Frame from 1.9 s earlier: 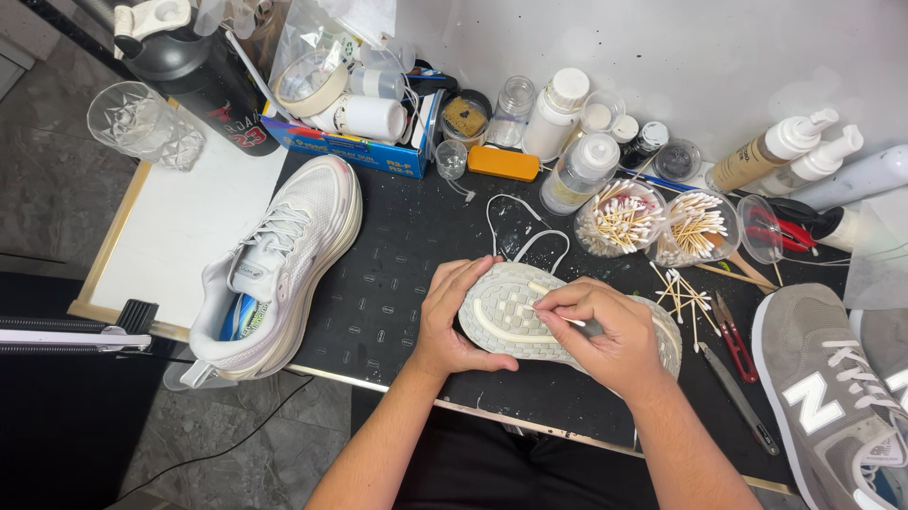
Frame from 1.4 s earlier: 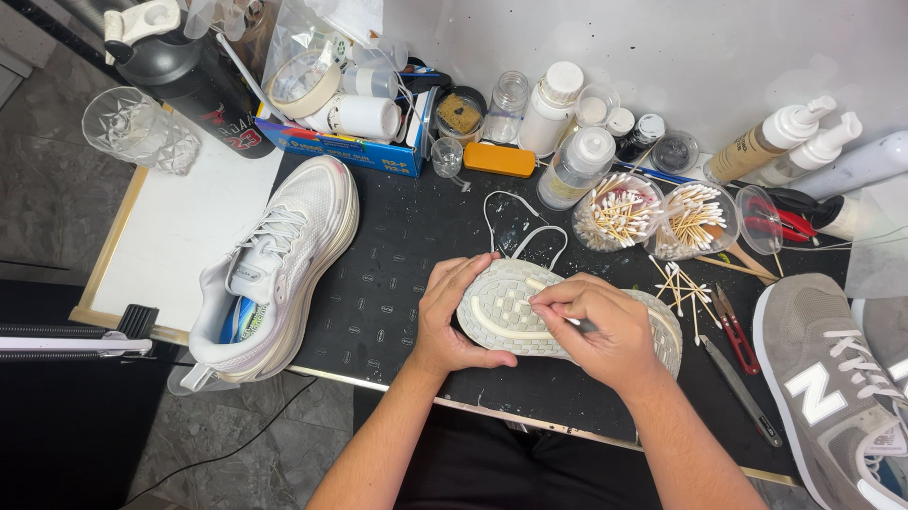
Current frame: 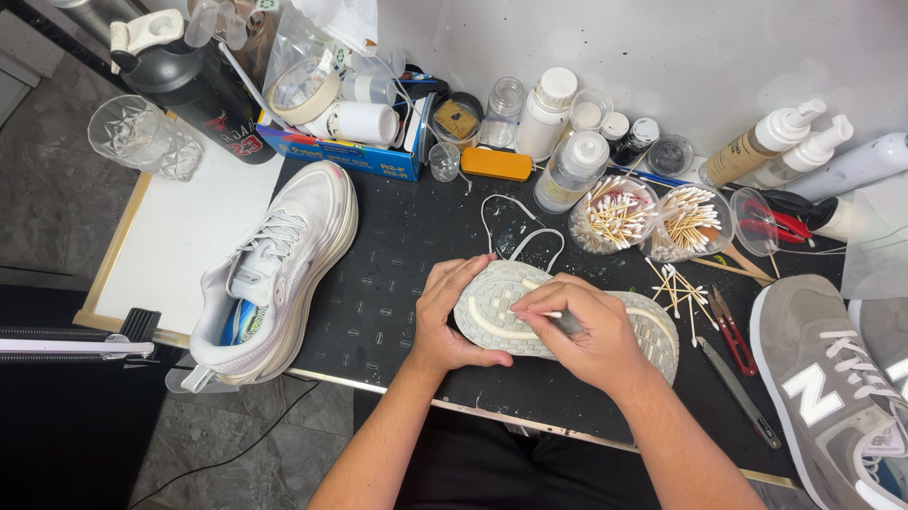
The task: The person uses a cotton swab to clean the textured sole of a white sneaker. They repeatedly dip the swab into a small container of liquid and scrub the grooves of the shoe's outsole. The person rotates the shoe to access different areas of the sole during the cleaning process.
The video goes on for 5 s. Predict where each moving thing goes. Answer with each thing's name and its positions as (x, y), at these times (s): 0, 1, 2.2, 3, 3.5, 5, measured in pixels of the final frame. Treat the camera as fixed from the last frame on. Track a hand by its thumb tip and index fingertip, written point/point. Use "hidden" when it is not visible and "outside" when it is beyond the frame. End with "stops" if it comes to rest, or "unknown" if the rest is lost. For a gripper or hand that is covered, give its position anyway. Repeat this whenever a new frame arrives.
wooden cotton swab: (536, 313) (629, 223) (532, 288) (525, 298) (527, 293) (538, 306)
right hand: (525, 313)/(534, 309) (604, 211)/(620, 212) (526, 298)/(525, 290) (522, 305)/(519, 300) (524, 302)/(522, 295) (526, 309)/(538, 308)

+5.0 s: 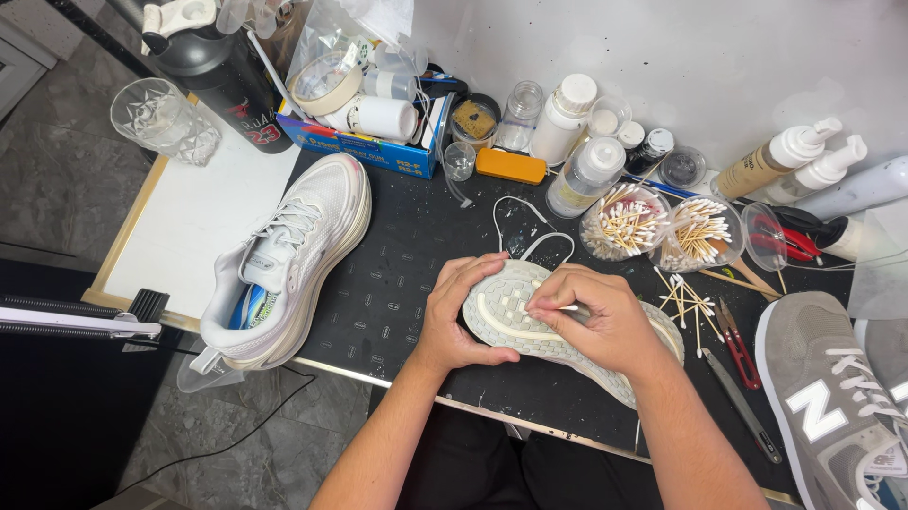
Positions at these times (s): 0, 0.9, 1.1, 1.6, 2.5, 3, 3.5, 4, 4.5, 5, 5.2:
wooden cotton swab: (550, 309) (552, 315) (553, 315) (561, 316) (650, 167) (606, 244) (565, 301) (565, 308) (559, 296) (548, 278) (550, 278)
left hand: (523, 359)/(500, 264) (526, 359)/(502, 263) (526, 358)/(503, 263) (526, 362)/(504, 263) (530, 357)/(507, 260) (510, 345)/(502, 262) stops
right hand: (538, 312)/(550, 312) (546, 320)/(557, 324) (545, 320)/(560, 323) (549, 319)/(562, 324) (633, 158)/(645, 164) (593, 242)/(608, 245) (547, 303)/(563, 305) (547, 306)/(562, 308) (540, 301)/(553, 295) (540, 291)/(539, 279) (540, 292)/(540, 282)

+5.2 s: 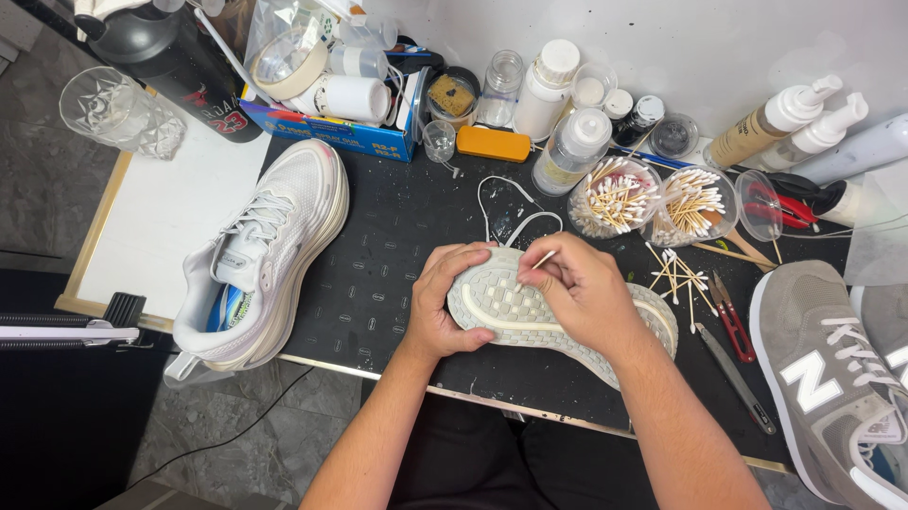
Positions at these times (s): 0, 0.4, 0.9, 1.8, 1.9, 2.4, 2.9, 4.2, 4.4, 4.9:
white sneaker with grey textured sole: (560, 312) (562, 313) (562, 312) (562, 312) (561, 312) (560, 311) (562, 312) (561, 312) (567, 318) (595, 320)
wooden cotton swab: (536, 265) (538, 268) (547, 288) (553, 292) (553, 294) (559, 290) hidden (536, 272) (571, 258) (690, 169)
left hand: (501, 338)/(487, 254) (501, 337)/(488, 256) (498, 337)/(485, 254) (500, 337)/(488, 253) (500, 336)/(487, 253) (499, 333)/(486, 253) (500, 336)/(488, 254) (500, 337)/(484, 243) (509, 345)/(494, 243) (502, 266)/(531, 245)
right hand: (527, 280)/(526, 269) (528, 277)/(530, 269) (537, 293)/(532, 282) (546, 303)/(549, 297) (547, 304)/(551, 297) (555, 299)/(557, 290) (543, 307)/(547, 302) (526, 280)/(529, 269) (559, 268)/(578, 237) (676, 169)/(686, 163)

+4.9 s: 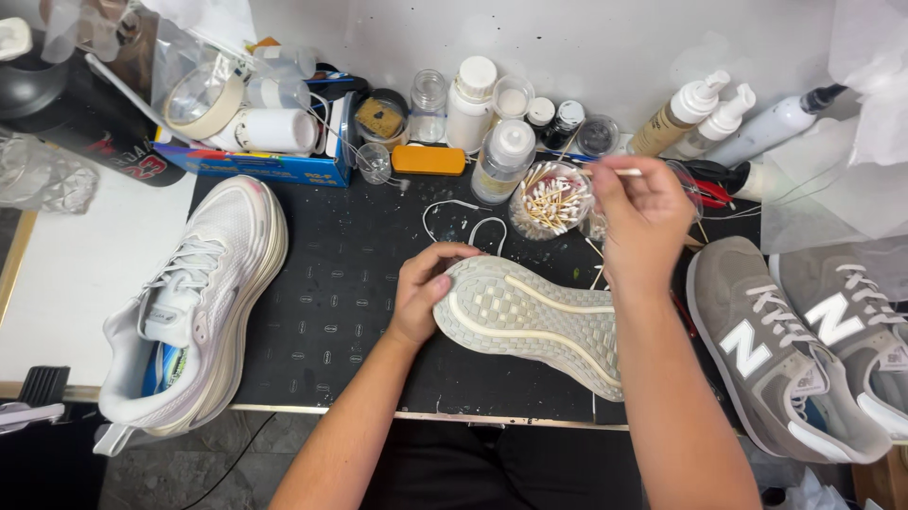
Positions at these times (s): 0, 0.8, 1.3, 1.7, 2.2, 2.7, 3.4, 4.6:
wooden cotton swab: (610, 171) (530, 237) (511, 293) (504, 298) (510, 295) (502, 297) (504, 295) (493, 277)
right hand: (598, 172)/(606, 166) (530, 237)/(528, 233) (497, 298)/(505, 297) (495, 302)/(501, 301) (495, 298)/(503, 299) (493, 298)/(501, 298) (489, 300)/(498, 300) (478, 286)/(479, 281)

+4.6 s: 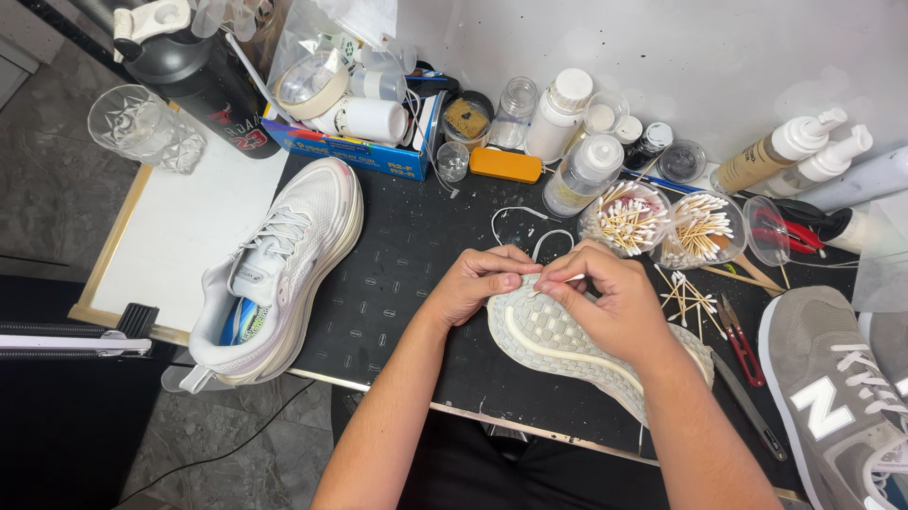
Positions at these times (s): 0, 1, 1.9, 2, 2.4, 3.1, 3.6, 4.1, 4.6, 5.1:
white sneaker with grey textured sole: (594, 343) (596, 340) (593, 344) (604, 349) (610, 354) (607, 339) (635, 353) (647, 352) (624, 357) (604, 351)
wooden cotton swab: (562, 282) (546, 287) (615, 280) (685, 282) (737, 342) (728, 319) (708, 233) (659, 210) hidden hidden
left hand: (518, 284)/(533, 266) (520, 282)/(535, 266) (517, 286)/(534, 264) (530, 351)/(539, 268) (552, 396)/(557, 271) (559, 391)/(549, 256) (582, 393)/(564, 269) (587, 394)/(577, 266) (566, 396)/(570, 274) (548, 386)/(511, 255)
right hand: (545, 289)/(548, 285) (534, 294)/(540, 286) (605, 283)/(620, 280) (674, 285)/(691, 284) (725, 340)/(744, 344) (717, 323)/(733, 325) (699, 236)/(706, 237) (657, 222)/(673, 184) (708, 310)/(723, 313) (703, 305)/(713, 301)

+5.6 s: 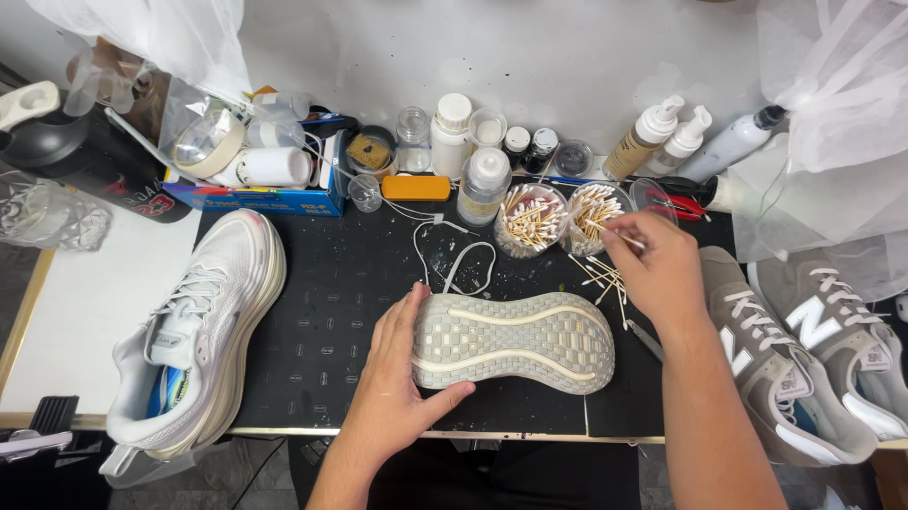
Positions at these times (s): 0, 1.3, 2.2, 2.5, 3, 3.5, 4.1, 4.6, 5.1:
wooden cotton swab: (617, 234) (526, 224) (494, 347) (492, 346) (491, 348) (491, 349) (495, 347) (496, 318) (523, 210)
left hand: (472, 390)/(417, 283) (468, 388)/(416, 270) (484, 385)/(450, 275) stops
right hand: (605, 235)/(608, 228) (511, 236)/(507, 234) (486, 353)/(492, 342) (486, 355)/(491, 345) (486, 357)/(498, 349) (488, 359)/(498, 350) (488, 357)/(499, 350) (495, 330)/(499, 320) (529, 211)/(524, 203)

